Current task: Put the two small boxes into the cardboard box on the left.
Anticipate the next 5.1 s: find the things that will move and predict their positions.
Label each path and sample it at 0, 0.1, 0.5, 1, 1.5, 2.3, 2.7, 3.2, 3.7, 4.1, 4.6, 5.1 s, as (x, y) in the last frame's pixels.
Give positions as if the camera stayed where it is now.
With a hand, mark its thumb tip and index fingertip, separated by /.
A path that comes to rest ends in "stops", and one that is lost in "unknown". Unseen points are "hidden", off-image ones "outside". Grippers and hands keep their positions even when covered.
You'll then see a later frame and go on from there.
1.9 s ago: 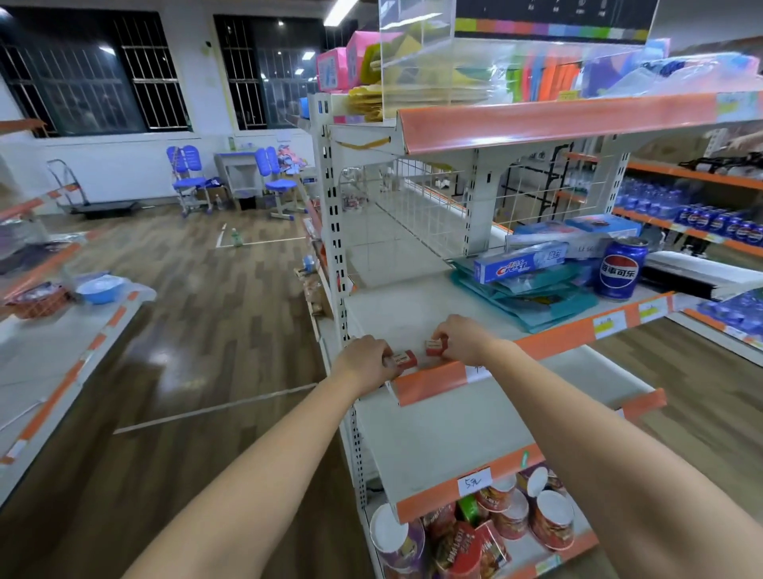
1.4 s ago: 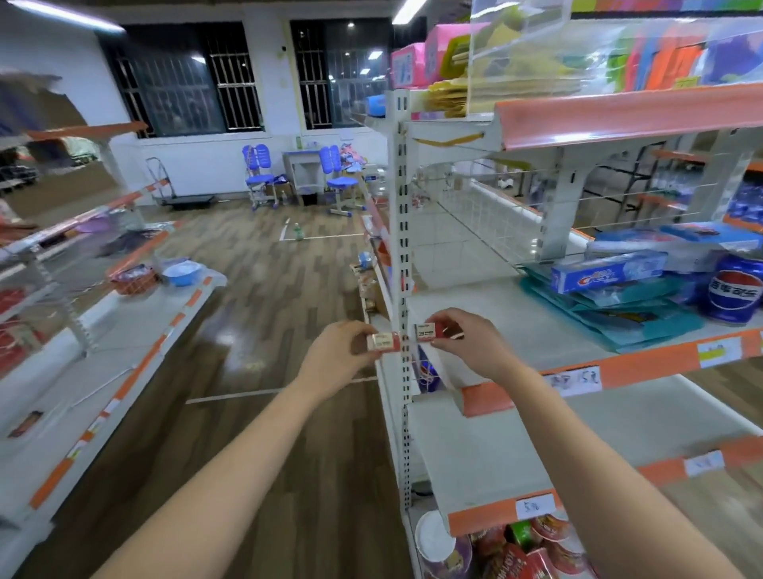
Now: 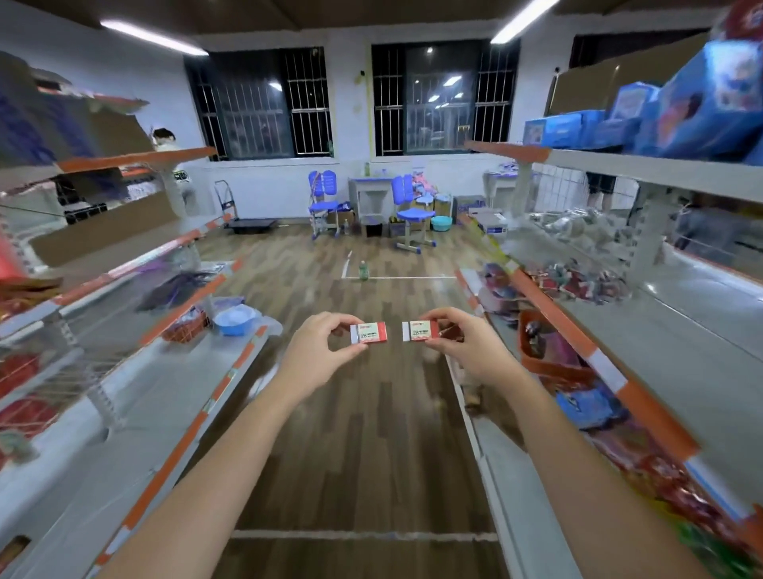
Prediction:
red and white eraser: (368, 333) (365, 309) (360, 245) (388, 215) (408, 202) (453, 192) (471, 197) (477, 200) stops
red and white eraser: (420, 331) (408, 306) (392, 242) (408, 219) (422, 206) (464, 196) (478, 201) (477, 207) (475, 213) (473, 217) stops
left hand: (364, 344)/(363, 324) (362, 319)/(362, 302) (358, 252)/(359, 241) (386, 221)/(387, 213) (407, 207)/(408, 200) (453, 197)/(454, 189) (469, 201)/(472, 195) (474, 202)/(478, 198) (479, 202)/(482, 198) stops
right hand: (421, 341)/(419, 319) (411, 316)/(407, 298) (394, 249)/(390, 237) (410, 224)/(407, 215) (423, 209)/(422, 201) (461, 198)/(464, 193) (475, 203)/(478, 198) (474, 205)/(477, 203) (472, 209)/(476, 208) (472, 211)/(476, 212) stops

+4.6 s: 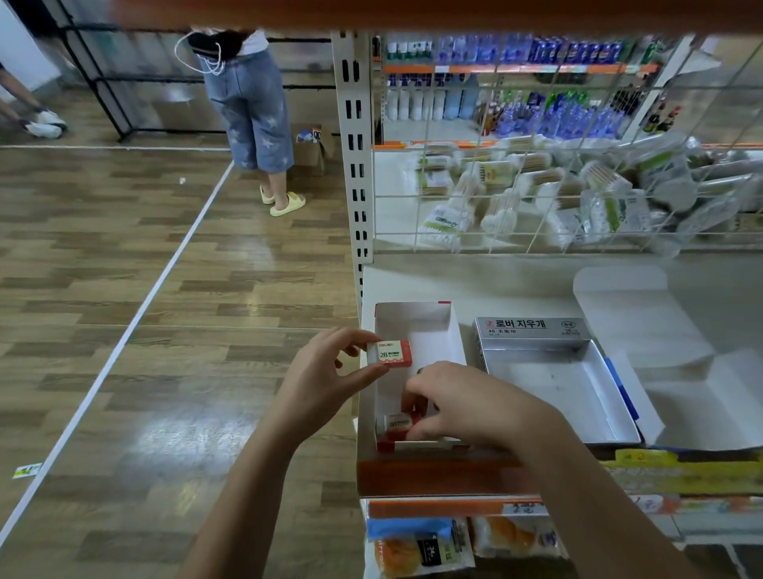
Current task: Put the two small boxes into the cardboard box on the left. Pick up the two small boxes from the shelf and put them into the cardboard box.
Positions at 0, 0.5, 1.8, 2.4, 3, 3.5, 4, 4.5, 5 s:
red and white eraser: (390, 352) (391, 353) (449, 417) (455, 432) (455, 438) stops
left hand: (387, 368)/(386, 341) (387, 370)/(388, 342) (452, 419)/(449, 396) (458, 417)/(443, 411) (451, 424)/(447, 412) (456, 416)/(453, 407) (694, 346)/(683, 296) outside outside
right hand: (399, 425)/(397, 401) (400, 408)/(397, 401) (472, 360)/(480, 386) (477, 364)/(483, 385) (475, 370)/(478, 399) (481, 353)/(481, 370) (691, 333)/(687, 288) outside outside

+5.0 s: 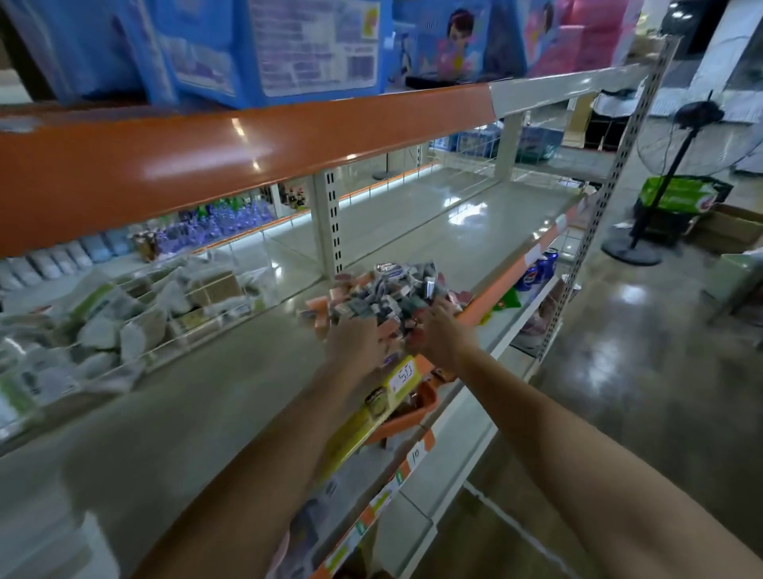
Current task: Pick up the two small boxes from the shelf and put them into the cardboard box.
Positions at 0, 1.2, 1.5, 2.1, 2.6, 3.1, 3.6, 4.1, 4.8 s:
pink eraser: hidden (401, 329) (397, 339) (299, 415) outside hidden hidden hidden outside
red and white eraser: hidden hidden (417, 324) (333, 382) outside outside outside outside outside
left hand: (385, 337)/(370, 335) (401, 339)/(385, 330) (391, 351)/(381, 336) (292, 438)/(276, 415) outside unknown
right hand: (407, 336)/(419, 317) (416, 320)/(422, 333) (423, 308)/(420, 320) (339, 370)/(330, 379) outside outside outside outside outside

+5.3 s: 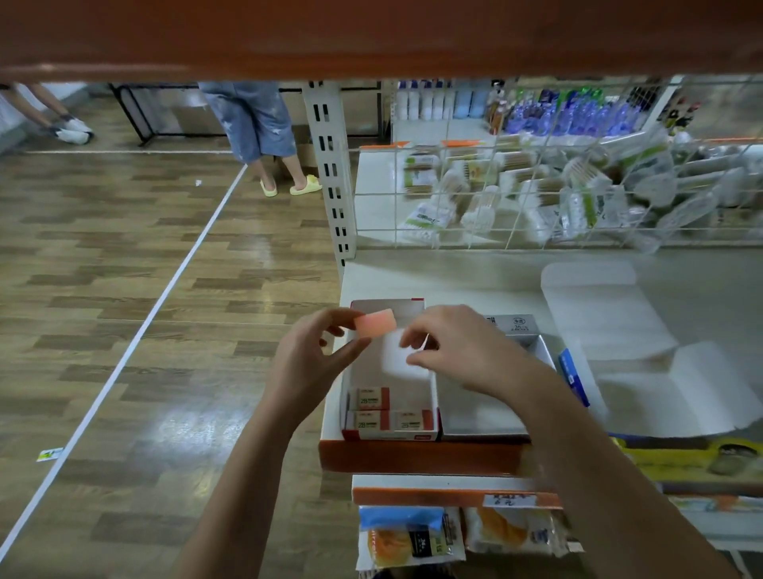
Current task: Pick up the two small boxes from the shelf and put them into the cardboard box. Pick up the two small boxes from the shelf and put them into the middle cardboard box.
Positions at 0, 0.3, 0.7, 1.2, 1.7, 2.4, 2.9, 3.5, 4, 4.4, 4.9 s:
pink eraser: (374, 324) (481, 336) (535, 396) (557, 416) (546, 421) stops
left hand: (367, 341)/(365, 316) (468, 348)/(473, 321) (534, 397)/(533, 377) (555, 418)/(549, 399) (538, 406)/(538, 403) (554, 399)/(546, 391) outside outside outside outside outside
right hand: (403, 351)/(396, 342) (526, 329)/(523, 324) (581, 352)/(584, 336) (571, 377)/(586, 397) (569, 382)/(590, 399) (568, 363)/(578, 382) outside outside outside outside outside

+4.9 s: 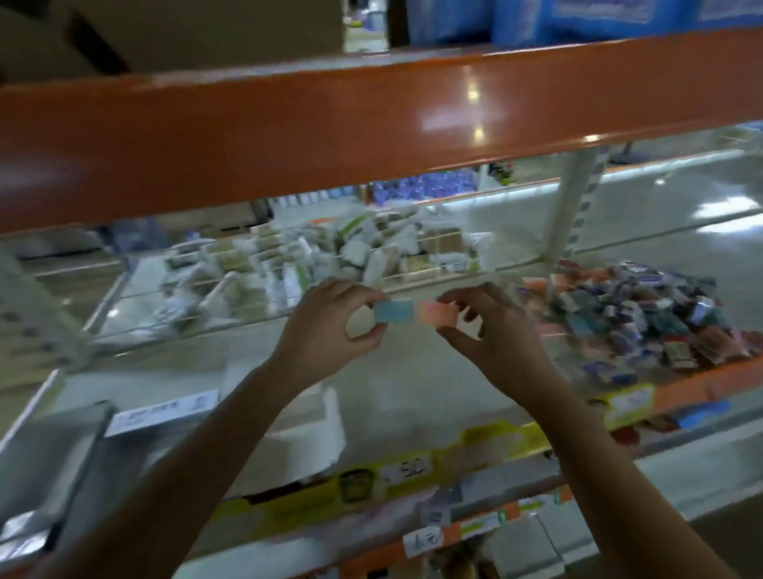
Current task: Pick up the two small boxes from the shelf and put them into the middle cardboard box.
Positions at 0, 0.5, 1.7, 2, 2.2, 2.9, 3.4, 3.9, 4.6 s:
teal eraser: (392, 312) (172, 416) (118, 484) (113, 488) (109, 491) (109, 503) (113, 513) (115, 518) (106, 528)
pink eraser: (438, 314) (217, 402) (146, 507) (145, 509) (144, 512) (155, 510) stops
left hand: (379, 326)/(380, 299) (140, 437)/(146, 405) (81, 513)/(92, 476) (75, 517)/(89, 479) (72, 520)/(89, 480) (80, 529)/(106, 487) (109, 511)/(133, 478) (122, 501)/(143, 479) (120, 487)/(135, 489)
right hand: (440, 329)/(436, 301) (222, 420)/(215, 390) (123, 508)/(158, 487) (140, 505)/(155, 486) (133, 510)/(153, 489) (153, 491)/(157, 488) (156, 471)/(157, 456) (159, 463)/(211, 478) (218, 460)/(222, 459)

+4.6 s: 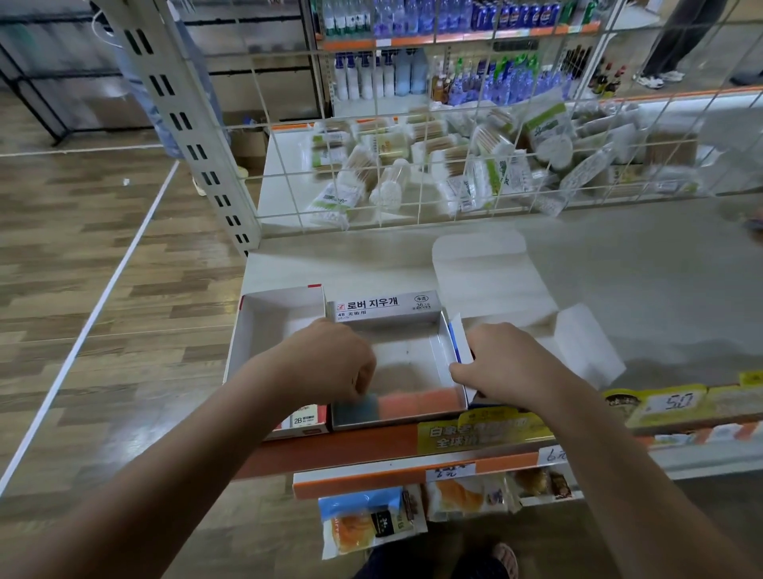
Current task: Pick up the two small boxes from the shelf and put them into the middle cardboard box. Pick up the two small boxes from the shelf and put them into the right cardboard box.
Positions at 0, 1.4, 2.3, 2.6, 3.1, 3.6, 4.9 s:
teal eraser: hidden hidden outside outside outside (616, 257) (427, 347)
blue and white eraser: hidden hidden hidden outside outside (687, 257) (493, 341)
left hand: (365, 376)/(370, 378) outside outside outside outside (597, 280)/(608, 246) (425, 379)/(425, 352)
right hand: (459, 363)/(483, 364) outside outside outside outside (675, 279)/(692, 253) (492, 345)/(486, 333)

